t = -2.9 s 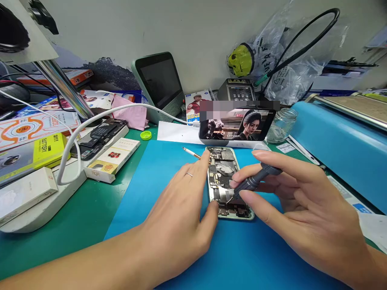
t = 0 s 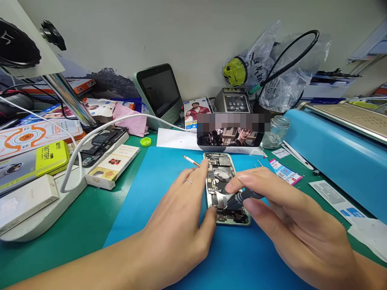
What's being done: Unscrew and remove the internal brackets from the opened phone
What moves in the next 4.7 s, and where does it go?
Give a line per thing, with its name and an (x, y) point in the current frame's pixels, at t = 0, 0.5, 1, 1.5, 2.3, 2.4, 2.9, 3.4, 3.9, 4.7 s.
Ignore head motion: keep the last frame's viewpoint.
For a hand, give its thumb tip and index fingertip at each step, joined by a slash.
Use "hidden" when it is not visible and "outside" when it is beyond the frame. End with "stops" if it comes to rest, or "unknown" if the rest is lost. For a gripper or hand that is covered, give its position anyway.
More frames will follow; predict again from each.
dark gray precision screwdriver: (241, 197) (249, 187) (267, 195) (265, 203) (261, 205) (261, 203) (267, 189) (267, 189) (265, 187) (248, 187)
left hand: (212, 202)/(211, 160) (211, 199)/(213, 160) (215, 205)/(222, 157) (215, 204)/(230, 162) (214, 201)/(229, 163) (214, 200)/(228, 160) (214, 192)/(219, 156) (214, 193)/(218, 156) (214, 193)/(218, 157) (210, 192)/(214, 156)
right hand: (248, 203)/(240, 180) (241, 199)/(249, 159) (247, 203)/(262, 167) (245, 212)/(262, 181) (245, 214)/(261, 178) (245, 210)/(259, 176) (247, 195)/(273, 164) (247, 193)/(271, 167) (246, 192)/(270, 165) (235, 195)/(246, 169)

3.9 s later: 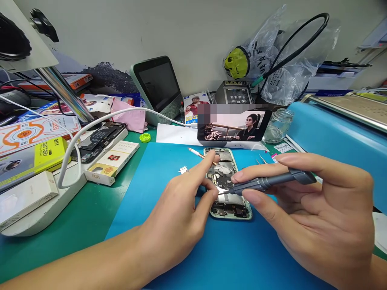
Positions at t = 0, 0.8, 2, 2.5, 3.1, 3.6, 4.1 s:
dark gray precision screwdriver: (268, 181) (249, 182) (261, 183) (264, 179) stops
left hand: (214, 188)/(219, 151) (210, 187)/(215, 151) (215, 195)/(226, 155) (216, 192)/(223, 147) (216, 194)/(223, 151) (215, 191)/(225, 152) (215, 189)/(224, 154)
right hand: (247, 186)/(273, 158) (236, 190)/(247, 162) (245, 190)/(269, 155) (249, 187)/(276, 153) (250, 183)/(279, 151) (247, 185)/(277, 155) (246, 184)/(272, 154)

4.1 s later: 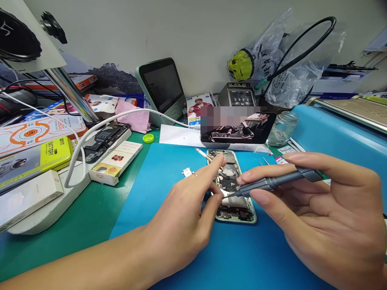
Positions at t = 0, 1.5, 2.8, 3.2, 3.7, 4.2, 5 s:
dark gray precision screwdriver: (274, 182) (268, 183) (233, 189) (229, 193) (232, 191) (230, 198) (230, 188)
left hand: (219, 192)/(228, 156) (209, 191)/(218, 152) (206, 193)/(212, 155) (208, 193)/(220, 163) (208, 194)/(215, 161) (207, 194)/(212, 158) (207, 194)/(215, 160)
right hand: (252, 188)/(280, 158) (247, 190)/(272, 155) (234, 197)/(233, 158) (231, 199)/(223, 163) (235, 198)/(220, 168) (241, 194)/(217, 178) (237, 188)/(220, 167)

